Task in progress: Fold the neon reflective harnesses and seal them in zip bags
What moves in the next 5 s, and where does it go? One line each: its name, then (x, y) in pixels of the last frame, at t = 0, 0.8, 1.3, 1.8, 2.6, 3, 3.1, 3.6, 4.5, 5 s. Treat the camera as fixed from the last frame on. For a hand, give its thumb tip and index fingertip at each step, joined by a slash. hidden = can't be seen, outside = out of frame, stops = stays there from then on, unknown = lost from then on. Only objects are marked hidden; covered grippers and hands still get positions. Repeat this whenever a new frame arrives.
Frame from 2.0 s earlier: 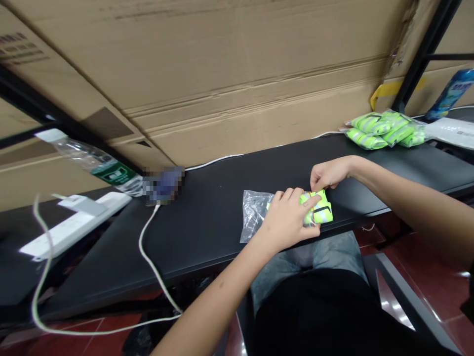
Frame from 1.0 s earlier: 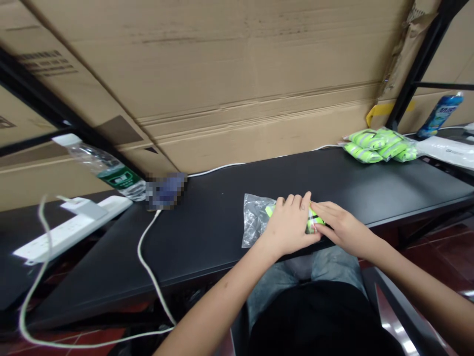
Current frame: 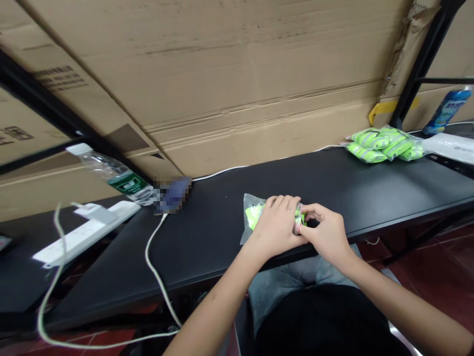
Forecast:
neon reflective harness: (273, 218) (270, 216) (285, 207) (286, 202) (293, 201) (294, 207) (294, 207) (295, 207) (289, 199) (279, 172)
clear zip bag: (271, 219) (262, 214) (282, 208) (286, 202) (293, 202) (293, 209) (293, 209) (294, 207) (289, 197) (279, 171)
left hand: (307, 231)/(301, 203) (290, 234)/(299, 211) (285, 214)/(282, 193) (279, 178)/(281, 170) (297, 204)/(284, 170) (295, 206)/(286, 190) (295, 206)/(287, 195) (288, 188)/(284, 192) (270, 157)/(261, 163) (254, 132)/(251, 142)
right hand: (299, 225)/(298, 212) (298, 217)/(300, 207) (300, 203)/(301, 200) (296, 185)/(293, 178) (294, 185)/(291, 180) (297, 184)/(298, 185) (295, 188)/(296, 189) (302, 203)/(290, 195) (288, 194)/(284, 182) (278, 163)/(277, 153)

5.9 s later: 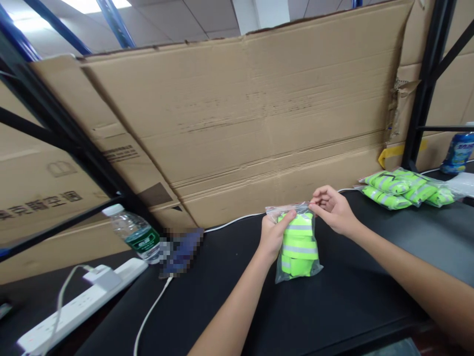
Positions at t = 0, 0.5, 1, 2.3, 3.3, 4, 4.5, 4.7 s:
neon reflective harness: (299, 244) (302, 244) (304, 245) (313, 244) (313, 242) (309, 241) (314, 245) (315, 247)
clear zip bag: (298, 242) (300, 242) (303, 243) (312, 242) (313, 240) (308, 239) (314, 243) (315, 244)
left hand: (297, 211)/(297, 209) (295, 212)/(293, 210) (296, 213)/(293, 212) (296, 213)/(296, 212) (289, 209)/(290, 215) (287, 208)/(291, 214) (294, 211)/(296, 214) (297, 212)/(297, 215)
right hand: (310, 206)/(311, 201) (308, 206)/(311, 211) (306, 209)/(308, 212) (307, 211)/(310, 215) (308, 209)/(311, 212) (306, 210)/(307, 211) (309, 210)/(312, 214) (309, 212)/(311, 215)

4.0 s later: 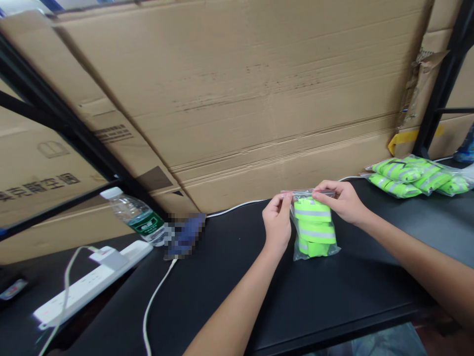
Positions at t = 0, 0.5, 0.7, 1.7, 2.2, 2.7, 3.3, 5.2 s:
neon reflective harness: (314, 227) (322, 230) (322, 233) (323, 238) (323, 234) (326, 238) (334, 242) hidden
clear zip bag: (313, 225) (321, 228) (321, 230) (323, 236) (322, 233) (325, 237) (333, 241) hidden
left hand: (291, 194)/(295, 200) (299, 197)/(300, 200) (302, 198)/(302, 201) (312, 203)/(309, 204) (307, 201)/(305, 204) (313, 204)/(311, 206) (309, 203)/(313, 212) unknown
right hand: (312, 196)/(312, 197) (314, 196)/(318, 201) (315, 198)/(316, 201) (315, 202)/(317, 205) (318, 198)/(319, 203) (314, 203)/(318, 208) (320, 202)/(322, 207) (309, 212)/(319, 221)

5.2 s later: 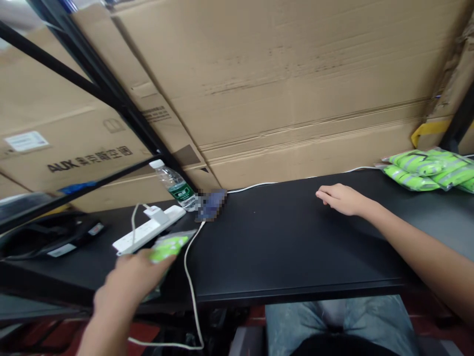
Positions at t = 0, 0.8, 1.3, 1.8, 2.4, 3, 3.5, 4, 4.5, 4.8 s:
neon reflective harness: (416, 163) (405, 161) (360, 166) (309, 193) (299, 192) (299, 192) (297, 191) (305, 191) (315, 190) (314, 191)
clear zip bag: (415, 163) (402, 161) (359, 162) (312, 189) (304, 191) (302, 188) (303, 189) (309, 189) (316, 189) (314, 190)
right hand: (317, 194)/(325, 204) (381, 173)/(393, 167) (370, 156)/(373, 158) (326, 177)/(328, 182) (317, 187)/(326, 197) (318, 178)/(320, 191) (320, 186)/(327, 196) (319, 189)/(319, 190) (315, 189)/(322, 186) (314, 189)/(323, 194)

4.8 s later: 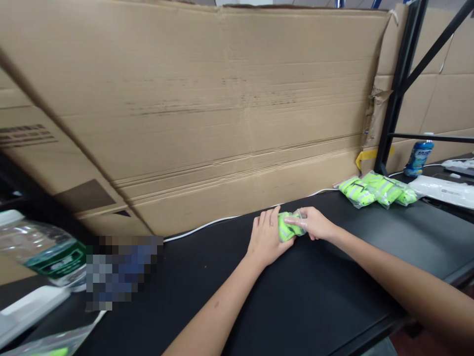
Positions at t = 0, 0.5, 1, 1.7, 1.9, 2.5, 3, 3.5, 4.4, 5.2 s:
neon reflective harness: (285, 226) (287, 226) (289, 228) (298, 214) (297, 211) (284, 229) (282, 227) (280, 225) (283, 228) (290, 239)
clear zip bag: (285, 226) (286, 226) (287, 227) (277, 219) (261, 218) (242, 205) (240, 200) (293, 212) (357, 178) (357, 178)
left hand: (291, 235)/(282, 206) (290, 235)/(284, 206) (291, 238)/(287, 207) (271, 230)/(271, 205) (254, 225)/(254, 205) (244, 211)/(235, 205) (242, 207)/(230, 200) (294, 221)/(287, 195) (269, 224)/(266, 219) (280, 256)/(277, 242)
right hand: (285, 222)/(294, 225) (283, 231)/(290, 224) (284, 238)/(286, 226) (305, 214)/(305, 213) (307, 210)/(306, 209) (292, 233)/(290, 225) (286, 229)/(286, 215) (291, 219)/(289, 197) (297, 213)/(298, 205) (300, 252)/(295, 226)

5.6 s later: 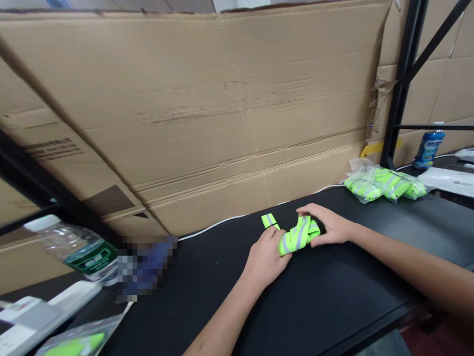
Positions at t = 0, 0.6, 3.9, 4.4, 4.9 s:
neon reflective harness: (295, 235) (307, 247) (291, 262) (289, 270) (293, 269)
left hand: (286, 251)/(288, 238) (300, 263)/(300, 246) (287, 303)/(290, 255) (287, 302)/(284, 272) (298, 332)/(297, 298)
right hand: (306, 234)/(297, 212) (299, 216)/(300, 213) unknown

